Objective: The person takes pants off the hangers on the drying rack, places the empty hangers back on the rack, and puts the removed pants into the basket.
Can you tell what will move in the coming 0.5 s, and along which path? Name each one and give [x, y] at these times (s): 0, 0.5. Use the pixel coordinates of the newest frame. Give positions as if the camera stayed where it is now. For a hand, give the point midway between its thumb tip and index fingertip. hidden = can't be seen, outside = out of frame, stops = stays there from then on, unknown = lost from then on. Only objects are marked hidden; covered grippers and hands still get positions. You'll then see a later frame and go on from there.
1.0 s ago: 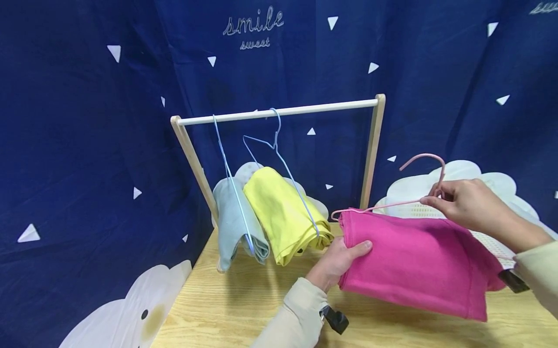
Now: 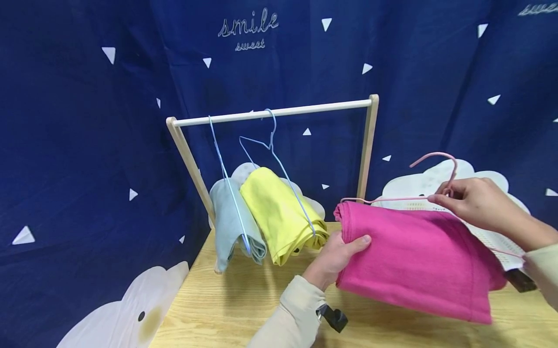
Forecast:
right hand: [437, 203] [448, 206]

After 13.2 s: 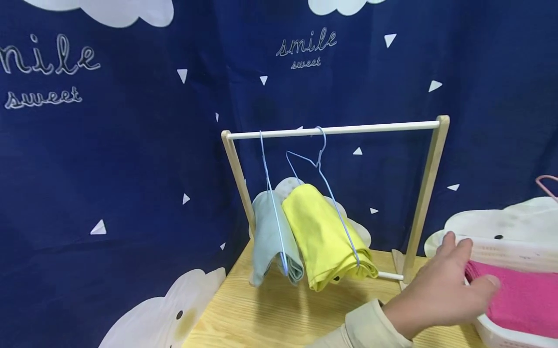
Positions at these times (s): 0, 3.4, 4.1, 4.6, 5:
pink wire hanger: hidden hidden hidden [511, 257] [491, 249]
left hand: [488, 257] [249, 189] stops

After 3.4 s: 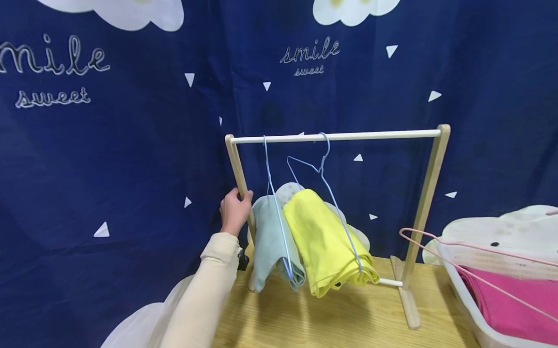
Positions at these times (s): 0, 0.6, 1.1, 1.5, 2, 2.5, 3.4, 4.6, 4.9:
pink wire hanger: hidden hidden [511, 263] [491, 255] [472, 247] [457, 241] [440, 211] [414, 188] [407, 197]

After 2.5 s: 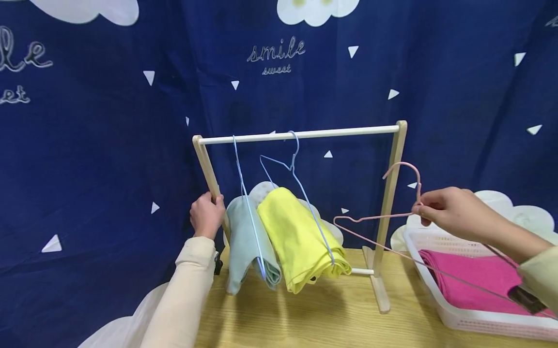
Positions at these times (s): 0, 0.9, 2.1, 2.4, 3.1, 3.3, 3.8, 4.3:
pink wire hanger: [418, 227] [402, 201] [379, 181] [373, 190] stops
right hand: [414, 215] [401, 186] [376, 163] [372, 170] [391, 175] [407, 173] [413, 173] unknown

